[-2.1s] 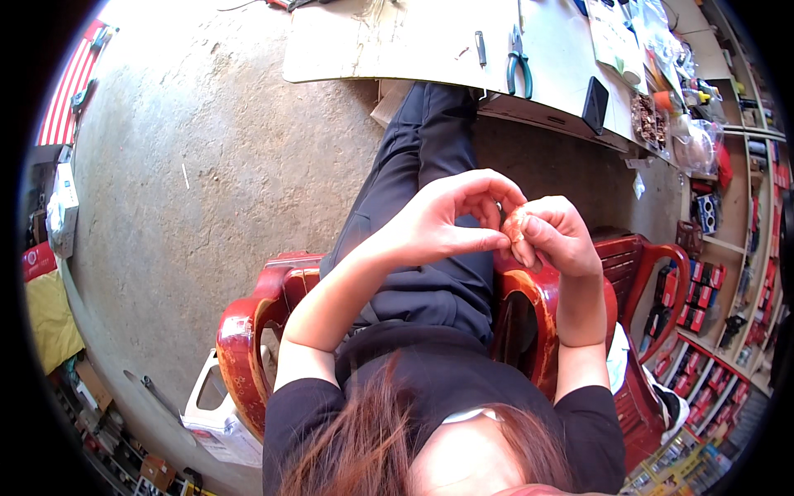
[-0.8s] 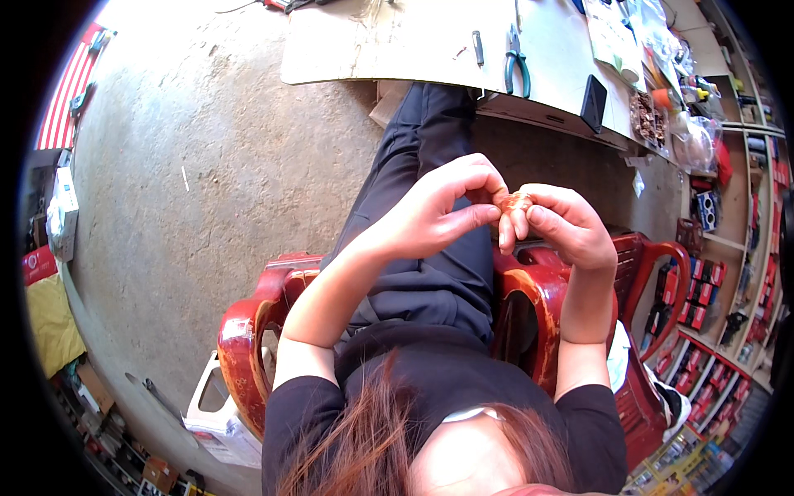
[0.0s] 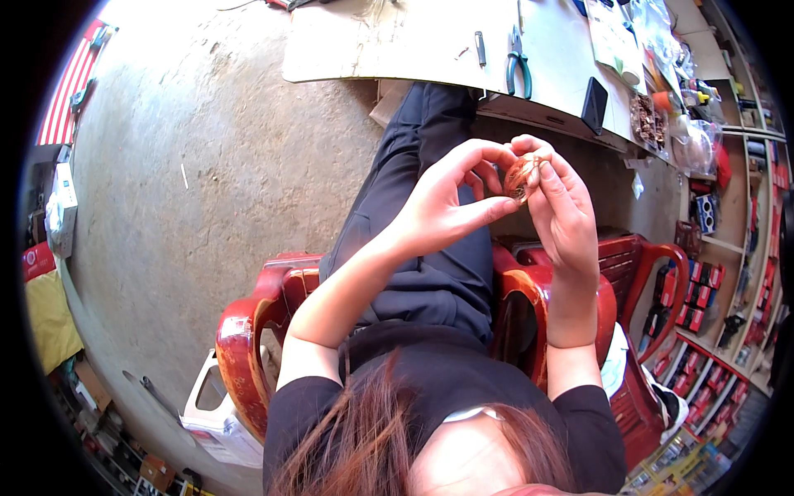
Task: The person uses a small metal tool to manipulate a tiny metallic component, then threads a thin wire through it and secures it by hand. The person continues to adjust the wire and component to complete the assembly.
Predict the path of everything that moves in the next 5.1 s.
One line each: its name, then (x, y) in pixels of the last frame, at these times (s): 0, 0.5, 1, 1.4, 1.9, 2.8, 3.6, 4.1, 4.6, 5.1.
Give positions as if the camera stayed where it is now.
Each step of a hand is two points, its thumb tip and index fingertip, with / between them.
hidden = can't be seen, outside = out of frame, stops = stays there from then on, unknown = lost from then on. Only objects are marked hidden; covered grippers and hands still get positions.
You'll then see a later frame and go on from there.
thin copper wire bundle: (521, 175) (515, 172) (513, 167) (506, 197) (519, 209) (523, 196) (499, 243) (480, 187) (468, 167) (459, 158)
left hand: (511, 205)/(511, 171) (502, 206)/(499, 187) (498, 204)/(490, 182) (477, 207)/(478, 194) (494, 214)/(492, 207) (495, 203)/(508, 191) (482, 251)/(488, 242) (471, 203)/(474, 199) (474, 194)/(482, 192) (466, 182)/(469, 184)
right hand: (545, 162)/(523, 165) (555, 173)/(527, 138) (544, 164)/(532, 141) (538, 207)/(549, 198) (542, 215)/(558, 211) (538, 194)/(536, 188) (512, 235)/(515, 234) (484, 166)/(500, 188) (467, 174)/(458, 173) (457, 161)/(452, 165)

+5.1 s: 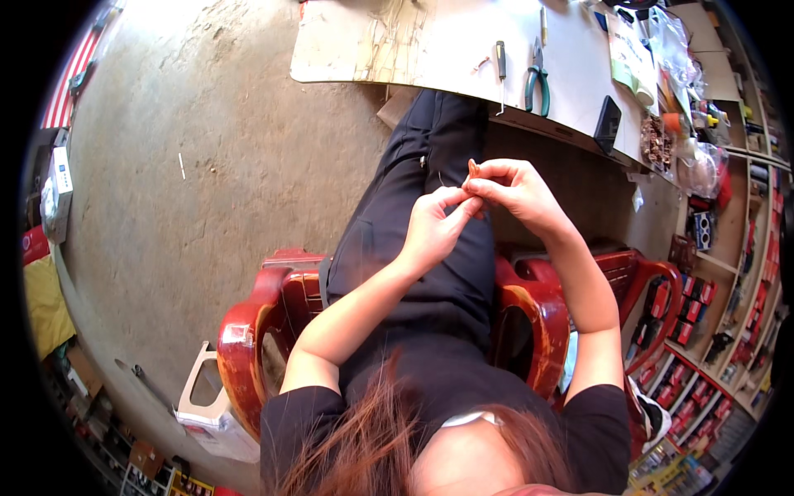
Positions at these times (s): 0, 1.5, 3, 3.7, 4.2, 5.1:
thin copper wire bundle: (474, 177) (440, 157) (483, 190) (486, 199) (494, 179) (495, 218)
small thin wire tie: (481, 64) (476, 84) (479, 195) hidden hidden hidden
left hand: (479, 202)/(481, 203) (453, 175)/(461, 175) (479, 204)/(486, 199) (478, 199)/(484, 199) (484, 214)/(489, 210) (485, 216)/(489, 211)
right hand: (473, 183)/(467, 184) (474, 90)/(480, 89) (489, 194)/(486, 189) (492, 204)/(490, 187) (502, 188)/(505, 191) (505, 226)/(510, 220)

